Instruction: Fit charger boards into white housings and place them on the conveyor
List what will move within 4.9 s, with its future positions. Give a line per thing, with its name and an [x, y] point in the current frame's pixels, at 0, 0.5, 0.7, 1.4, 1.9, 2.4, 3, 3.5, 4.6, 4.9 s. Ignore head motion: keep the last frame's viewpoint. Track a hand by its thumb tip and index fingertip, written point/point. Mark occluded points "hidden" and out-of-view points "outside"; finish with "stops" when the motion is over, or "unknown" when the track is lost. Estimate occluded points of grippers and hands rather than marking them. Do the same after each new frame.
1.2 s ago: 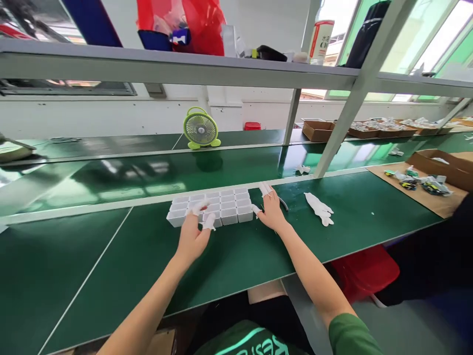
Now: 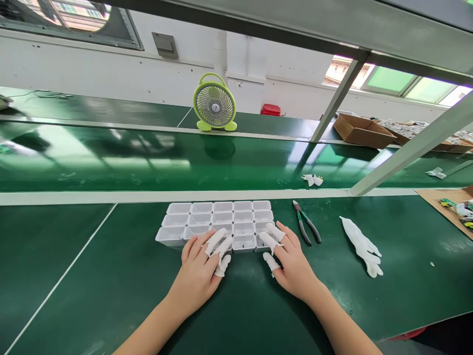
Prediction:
white charger housing: [244, 243] [244, 243] [244, 243] [246, 246] [256, 287] [250, 285] [250, 278] [243, 290] [240, 296] [240, 296]
charger board with white plug cap: [313, 179] [313, 179] [313, 179] [313, 179] [274, 180] [275, 196] [321, 193] [289, 283] [286, 298] [286, 297]
left hand: [221, 257]/[227, 250] [224, 261]/[230, 256] [224, 261]/[230, 257] [231, 264]/[237, 259] [233, 302]/[243, 303] [258, 303]/[247, 261] [247, 296]/[247, 258] [240, 303]/[240, 264] stops
right hand: [273, 255]/[262, 248] [268, 257]/[254, 244] [268, 257]/[254, 246] [295, 193]/[290, 183] [285, 189]/[278, 179] [285, 203]/[274, 192] [321, 202]/[304, 185] [279, 330]/[266, 258] [261, 325]/[260, 266] [260, 325]/[259, 266]

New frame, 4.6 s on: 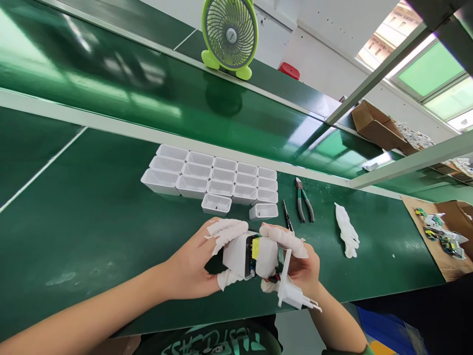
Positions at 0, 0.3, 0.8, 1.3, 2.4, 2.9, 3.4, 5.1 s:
charger board with white plug cap: [270, 261] [266, 261] [264, 260] [262, 261] [262, 270] [259, 270] [260, 275] hidden
left hand: [237, 264]/[246, 229] [236, 264]/[247, 228] [236, 265]/[247, 230] [238, 268]/[247, 231] [234, 266]/[248, 230] [233, 265]/[247, 229] [237, 274]/[252, 232] [212, 268]/[202, 279]
right hand: [258, 284]/[270, 233] [258, 285]/[270, 233] [257, 284]/[267, 232] [258, 285]/[267, 234] [249, 278]/[266, 236] [249, 276]/[261, 235] [254, 288]/[261, 234] [237, 261]/[237, 234]

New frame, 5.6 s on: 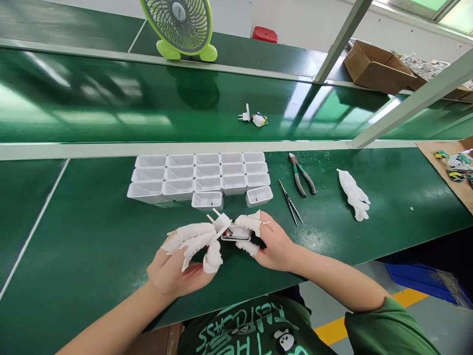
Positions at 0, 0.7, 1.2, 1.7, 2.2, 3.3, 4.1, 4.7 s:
white charger housing: [237, 234] [226, 238] [221, 237] [211, 238] [202, 232] [193, 236] [212, 252] [281, 122]
charger board with white plug cap: [224, 227] [220, 227] [217, 225] [252, 242] [202, 233] [215, 197] [212, 207] [278, 106]
left hand: [210, 239]/[218, 237] [217, 239]/[225, 237] [218, 220]/[222, 220] [181, 220]/[195, 220] [190, 224]/[200, 224] [226, 262]/[222, 226] [226, 274]/[228, 238] [223, 236]/[231, 224]
right hand: [240, 243]/[233, 223] [240, 246]/[234, 231] [238, 248]/[229, 239] [259, 231]/[252, 228] [245, 236]/[243, 214] [257, 220]/[251, 216] [254, 241]/[245, 235] [287, 126]/[292, 114]

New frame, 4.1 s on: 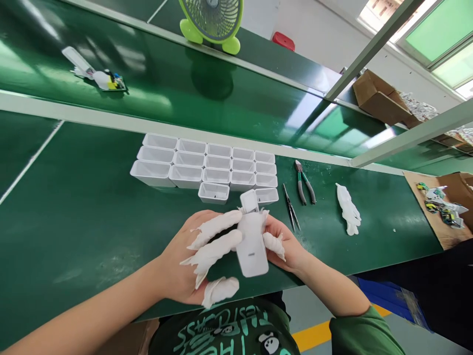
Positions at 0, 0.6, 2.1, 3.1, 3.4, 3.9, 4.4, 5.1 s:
white charger housing: [252, 247] [300, 131] [206, 81] stops
charger board with white plug cap: [250, 202] [300, 116] [205, 55] stops
white charger housing: [267, 196] [267, 196] [248, 197] [243, 195] stops
left hand: [231, 272]/[243, 235] [228, 233]/[242, 221] [215, 206]/[226, 199] [223, 211]/[231, 203] [225, 212]/[234, 204] stops
right hand: [264, 241]/[250, 234] [299, 136]/[305, 125] [263, 206]/[262, 217] [265, 209]/[258, 216] [264, 209]/[258, 215] [263, 209]/[257, 215] stops

